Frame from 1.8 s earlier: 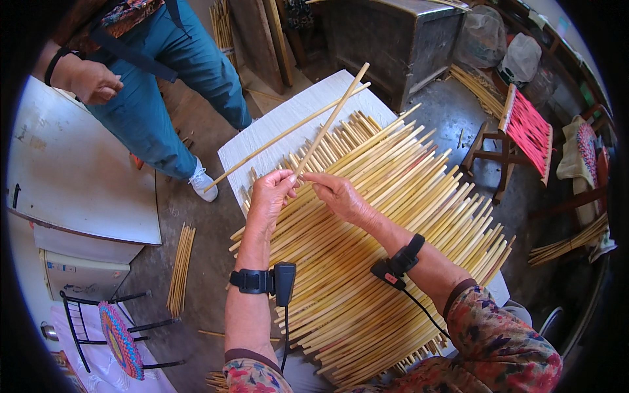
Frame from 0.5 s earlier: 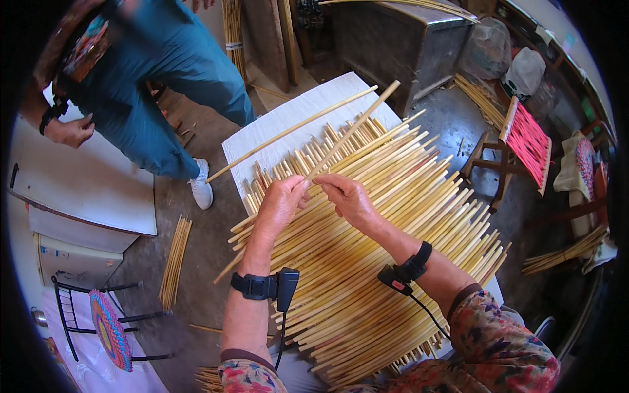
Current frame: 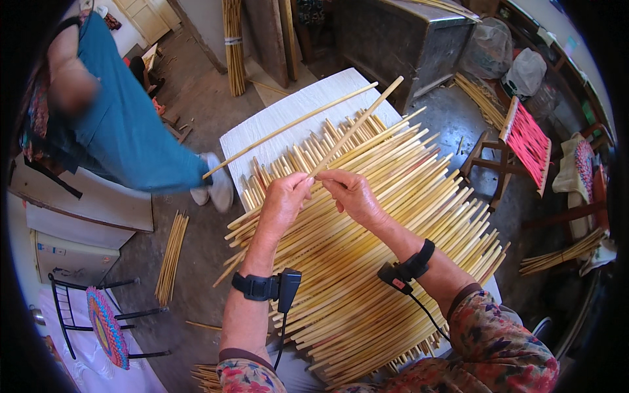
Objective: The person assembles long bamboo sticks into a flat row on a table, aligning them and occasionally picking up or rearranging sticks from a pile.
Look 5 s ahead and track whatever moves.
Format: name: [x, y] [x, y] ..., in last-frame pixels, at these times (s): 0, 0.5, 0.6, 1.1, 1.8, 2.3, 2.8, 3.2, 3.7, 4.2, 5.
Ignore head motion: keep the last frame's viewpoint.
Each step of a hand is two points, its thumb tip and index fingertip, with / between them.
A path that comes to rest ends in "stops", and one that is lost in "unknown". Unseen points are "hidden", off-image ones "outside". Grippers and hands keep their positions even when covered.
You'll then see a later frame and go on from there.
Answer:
long bamboo stick: [310, 177] [309, 177] [309, 177] [312, 174] [303, 166] [306, 169] [308, 171] [308, 169] [303, 169] stops
needle with white string: [316, 177] [315, 178] [315, 178] [323, 174] [322, 170] [325, 170] [327, 165] [325, 159] [323, 160] [327, 160] [320, 147]
left hand: [311, 180]/[314, 184] [310, 181]/[313, 183] [311, 181]/[314, 182] [316, 176]/[314, 179] [309, 165]/[306, 162] [318, 167]/[315, 165] [320, 166]/[317, 169] [320, 166]/[318, 168] [316, 165]/[313, 166] [318, 166]/[318, 164] [315, 165]/[317, 162]
right hand: [324, 183]/[318, 179] [322, 184]/[315, 181] [322, 183]/[316, 182] [330, 180]/[325, 181] [331, 176]/[328, 173] [333, 172]/[331, 177] [327, 161]/[327, 174] [326, 145]/[324, 166] [327, 148]/[325, 165] [328, 150]/[326, 161] [322, 151]/[326, 152]

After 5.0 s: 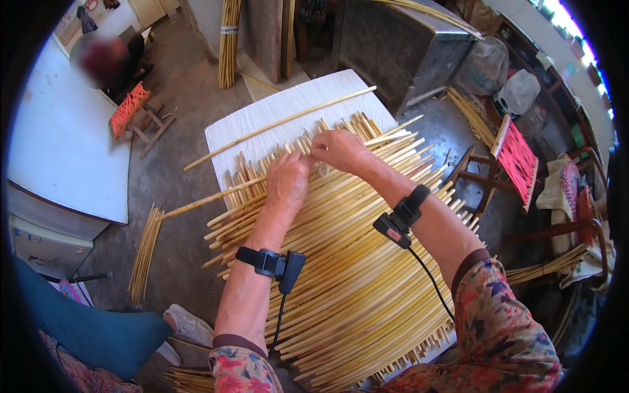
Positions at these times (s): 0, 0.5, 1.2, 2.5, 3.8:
long bamboo stick: [293, 168] [299, 172] [305, 168] [311, 168] [322, 179]
needle with white string: [312, 147] [309, 140] [300, 87] [333, 146] hidden
left hand: [306, 166]/[308, 163] [304, 174]/[307, 170] [308, 174]/[315, 158] [307, 180]/[310, 167] [330, 233]/[321, 203]
right hand: [314, 152]/[318, 153] [308, 126]/[306, 132] [298, 85]/[296, 89] [335, 151]/[337, 149] [413, 301]/[416, 278]

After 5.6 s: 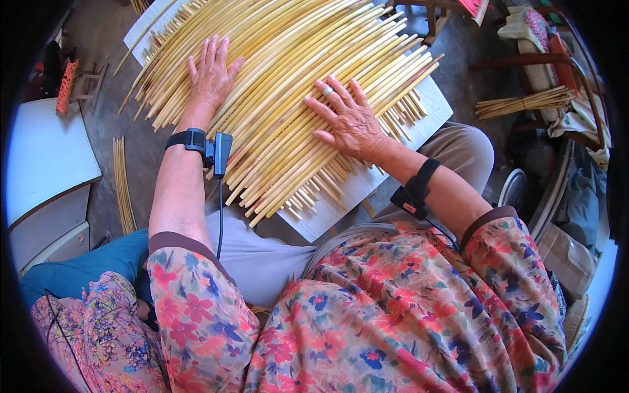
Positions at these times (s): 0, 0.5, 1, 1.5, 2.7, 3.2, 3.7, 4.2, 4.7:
left hand: [240, 57]/[224, 34] [310, 112]/[287, 78] [302, 115]/[284, 81] [300, 114]/[282, 79] [282, 69]/[268, 40] [287, 58]/[264, 32] [270, 38]/[245, 17] [238, 25]/[209, 15] [235, 26]/[207, 16]

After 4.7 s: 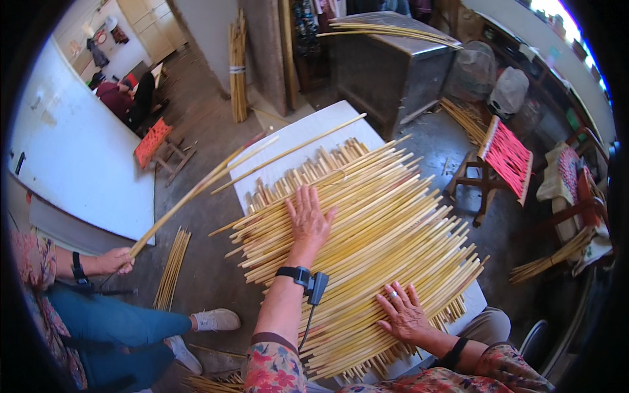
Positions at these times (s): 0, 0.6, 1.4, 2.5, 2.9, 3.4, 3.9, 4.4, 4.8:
thick bamboo stick: [192, 195] [192, 195] [192, 195] [192, 195] [192, 195] [192, 195] [192, 195] [304, 180] [304, 180]
needle with white string: [340, 175] [340, 175] [340, 175] [329, 173] [326, 175] [341, 166] [332, 153] [336, 166] [331, 184]
left hand: [333, 208]/[310, 187] [332, 208]/[311, 187] [337, 208]/[315, 186] [337, 209]/[315, 189] [341, 209]/[317, 189] [339, 208]/[316, 188] [337, 210]/[314, 188] [311, 193]/[308, 189] [309, 185]/[310, 181]
right hand: [379, 324]/[380, 297] [378, 324]/[378, 297] [385, 300]/[381, 271] [338, 184]/[335, 182] [339, 181]/[337, 181] [344, 172]/[344, 173] [335, 141]/[335, 146] [343, 162]/[338, 164] [336, 196]/[335, 195]

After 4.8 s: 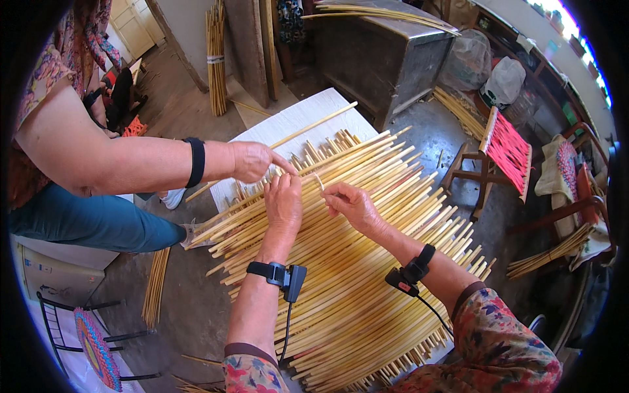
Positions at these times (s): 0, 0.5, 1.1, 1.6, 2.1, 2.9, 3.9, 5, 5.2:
thick bamboo stick: [289, 181] [286, 181] [286, 180] [279, 176] [280, 168] stops
needle with white string: [320, 186] [322, 196] [323, 197] [323, 197] [328, 195] [337, 190] [340, 189] [321, 128] [305, 122]
left hand: [295, 186]/[296, 181] [290, 192]/[288, 188] [289, 192]/[285, 187] [285, 191]/[282, 186] [294, 195]/[291, 192] [292, 194]/[289, 190] [296, 192]/[294, 187] [301, 192]/[302, 178] [301, 192]/[301, 176]
right hand: [326, 198]/[324, 198] [327, 215]/[326, 210] [326, 216]/[326, 211] [329, 214]/[328, 209] [336, 206]/[333, 203] [348, 195]/[344, 190] [350, 192]/[346, 189] [324, 121]/[319, 123] [307, 113]/[303, 116]

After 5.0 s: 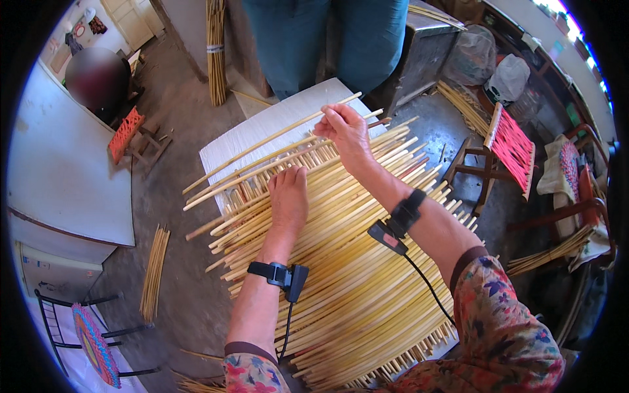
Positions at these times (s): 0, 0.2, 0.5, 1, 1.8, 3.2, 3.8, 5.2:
thick bamboo stick: [281, 159] [281, 159] [281, 159] [281, 159] [281, 159] [271, 164] [280, 169] [295, 178]
needle with white string: [323, 118] [307, 111] [297, 108] [299, 111] [300, 165] hidden hidden hidden
left hand: [302, 184]/[302, 169] [301, 184]/[301, 167] [302, 185]/[304, 167] [311, 186]/[305, 168] [309, 185]/[302, 169] [270, 168]/[269, 164] [281, 172]/[278, 169] [308, 171]/[309, 170]
right hand: [327, 110]/[321, 112] [309, 102]/[305, 105] [298, 102]/[293, 106] [301, 105]/[296, 106] [306, 169]/[304, 163] [306, 167]/[307, 163] [302, 169]/[303, 165] [314, 164]/[314, 160]

